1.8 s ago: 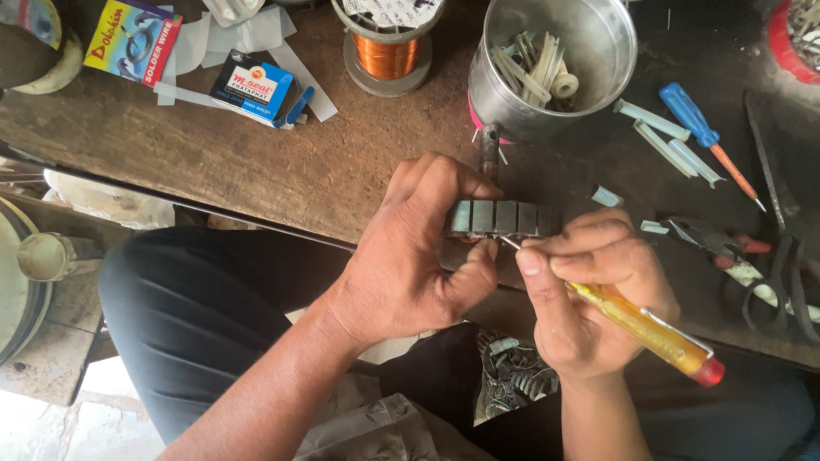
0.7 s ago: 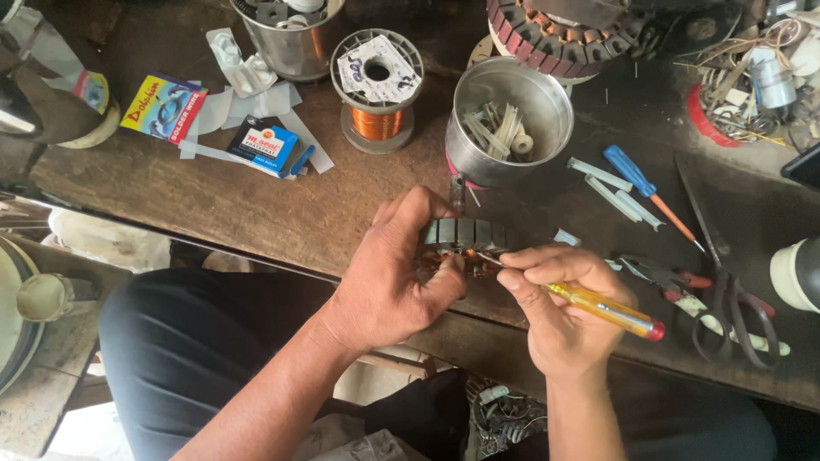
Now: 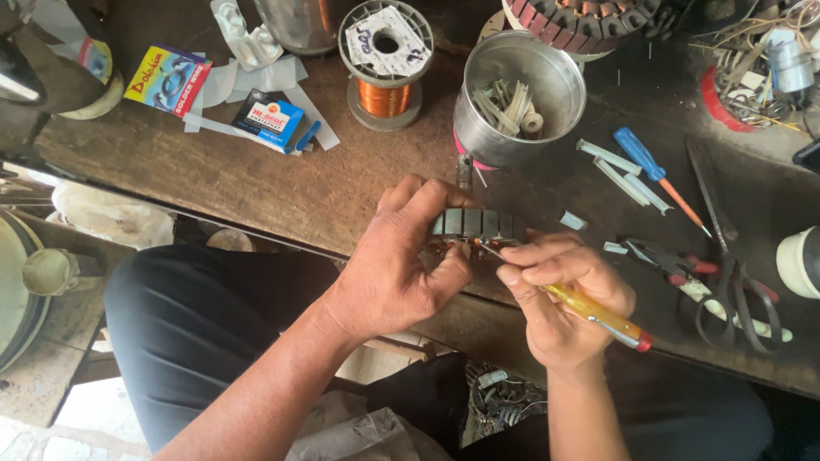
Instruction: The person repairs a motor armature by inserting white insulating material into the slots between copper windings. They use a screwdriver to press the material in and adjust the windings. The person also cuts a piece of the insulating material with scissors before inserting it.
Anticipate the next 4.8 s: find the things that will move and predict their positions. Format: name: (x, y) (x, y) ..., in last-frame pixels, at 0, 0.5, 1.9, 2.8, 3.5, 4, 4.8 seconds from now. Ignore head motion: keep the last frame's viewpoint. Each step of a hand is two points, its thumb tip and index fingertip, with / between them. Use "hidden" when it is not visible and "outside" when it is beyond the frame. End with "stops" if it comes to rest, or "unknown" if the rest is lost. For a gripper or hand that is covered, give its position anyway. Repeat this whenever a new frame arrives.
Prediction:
motor armature with copper windings: (471, 230) (469, 217) (465, 228) (427, 239) (429, 233) (441, 225) (507, 220)
yellow screwdriver with red cap: (573, 301) (567, 290) (559, 335) (519, 249) (520, 241) (530, 232) (629, 255)
left hand: (450, 256)/(471, 211) (451, 245)/(466, 198) (448, 249)/(470, 208) (402, 271)/(386, 197) (414, 256)/(388, 185) (417, 246)/(416, 161) (486, 236)/(510, 166)
right hand: (505, 268)/(534, 274) (509, 257)/(539, 262) (507, 278)/(531, 285) (477, 260)/(467, 224) (481, 255)/(471, 219) (482, 249)/(477, 217) (546, 258)/(562, 253)

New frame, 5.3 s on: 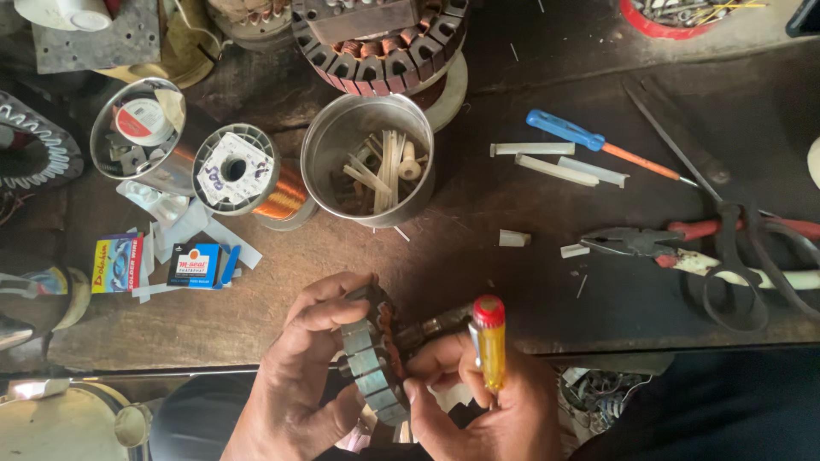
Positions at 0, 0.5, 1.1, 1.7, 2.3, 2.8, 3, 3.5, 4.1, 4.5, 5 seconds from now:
motor armature with copper windings: (375, 355) (361, 347) (365, 347) (356, 359) (343, 401) (365, 450) outside outside outside (392, 446) (397, 437)
yellow screwdriver with red cap: (491, 362) (486, 357) (485, 327) (471, 351) (480, 377) (558, 423) (540, 354) hidden hidden hidden hidden
left hand: (360, 401)/(365, 313) (344, 394)/(351, 310) (342, 394)/(354, 306) (331, 409)/(340, 335) (304, 420)/(354, 332) outside/(304, 441) outside outside outside/(345, 458) outside/(363, 456) outside/(364, 433)
right hand: (413, 386)/(450, 391) (401, 378)/(459, 394) (408, 371)/(459, 376) (400, 391)/(456, 397) (401, 400)/(444, 414) outside/(477, 447) (525, 376)/(566, 381) outside/(397, 451) outside/(389, 409) (419, 454)/(403, 398) (418, 454)/(400, 394)

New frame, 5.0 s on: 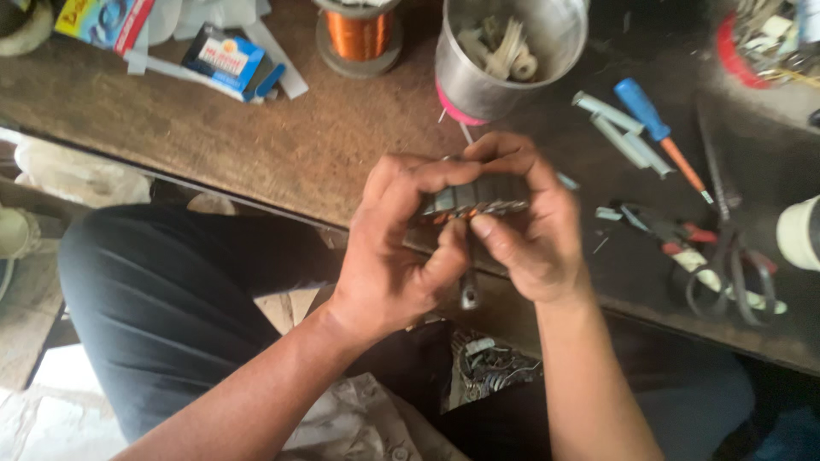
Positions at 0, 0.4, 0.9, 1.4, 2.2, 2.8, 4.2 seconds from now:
yellow screwdriver with red cap: hidden (538, 197) (685, 223) (616, 226) (618, 223) (615, 212) (603, 222)
right hand: (477, 223)/(476, 177) (527, 230)/(571, 192) (610, 221)/(611, 212) (537, 213)/(561, 209) (544, 205)/(567, 206) (542, 201)/(563, 198) (550, 208)/(565, 207)

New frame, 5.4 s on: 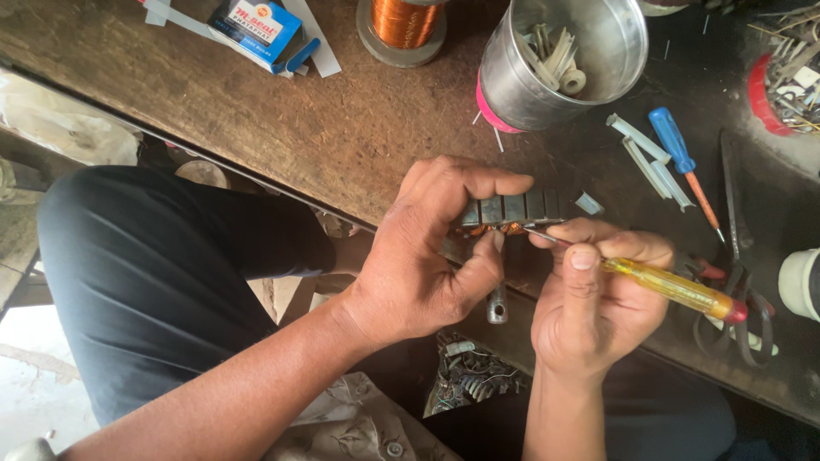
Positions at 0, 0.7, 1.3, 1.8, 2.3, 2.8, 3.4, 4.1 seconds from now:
yellow screwdriver with red cap: (637, 273) (633, 289) (602, 294) (596, 288) (593, 295) (589, 305) (587, 297) (570, 322)
right hand: (577, 251)/(604, 251) (566, 256)/(595, 259) (557, 266)/(588, 269) (555, 261)/(586, 264) (549, 257)/(581, 266) (543, 264)/(573, 273) (546, 253)/(574, 263) (531, 258)/(556, 274)

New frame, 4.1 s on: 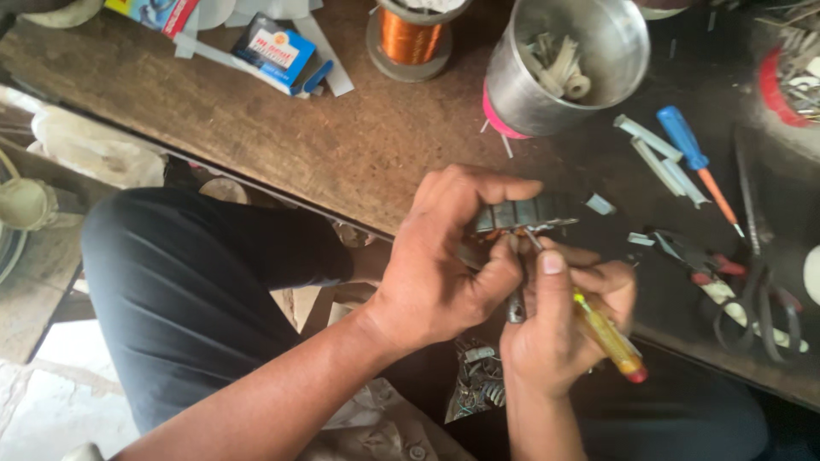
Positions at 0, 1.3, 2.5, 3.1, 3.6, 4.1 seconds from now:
motor armature with copper windings: (523, 216) (534, 243) (516, 216) (510, 192) (506, 204) (495, 210)
yellow screwdriver with red cap: (592, 318) (710, 306) (584, 210) (628, 258) (578, 210) (570, 207)
left hand: (504, 247)/(522, 195) (500, 261)/(546, 208) (491, 240)/(519, 181) (466, 263)/(492, 169) (465, 223)/(511, 181) (485, 237)/(492, 183)
right hand: (551, 258)/(575, 273) (616, 285)/(621, 232) (508, 257)/(531, 207) (537, 271)/(559, 210) (534, 236)/(543, 184) (510, 238)/(525, 183)

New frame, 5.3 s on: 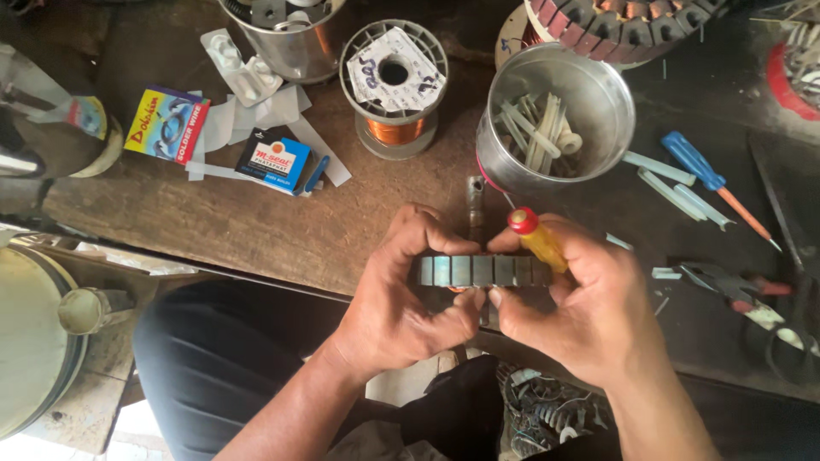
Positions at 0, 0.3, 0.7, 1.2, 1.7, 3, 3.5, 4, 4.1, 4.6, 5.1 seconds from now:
motor armature with copper windings: (482, 273) (443, 277) (435, 295) (406, 298) (390, 274) (432, 263) stops
yellow screwdriver with red cap: (545, 247) (493, 249) (550, 294) (509, 263) (489, 253) (425, 306) stops
small wide white insulation piece: (619, 242) (619, 242) (619, 242) hidden hidden (609, 275) (542, 400) (558, 400) (569, 408) (572, 390) (581, 340)
small narrow white insulation piece: (666, 273) (666, 273) (666, 273) (666, 273) (666, 273) (666, 273) (666, 273) (666, 273) (666, 273) (624, 312) hidden
left hand: (472, 299)/(464, 259) (442, 315)/(437, 281) (379, 351)/(421, 261) (350, 345)/(363, 249) (348, 298)/(340, 254) (337, 319)/(308, 300) (552, 456)/(540, 412) (580, 441)/(573, 430) (590, 448)/(585, 438) (576, 401)/(572, 399) (603, 372)/(600, 363)
right hand: (499, 299)/(502, 248) (497, 323)/(504, 265) (585, 337)/(596, 307) (528, 313)/(548, 299) (510, 300)/(526, 293) (646, 323)/(677, 296) outside/(605, 444) outside outside (674, 353)/(674, 334) (602, 363)/(609, 348)

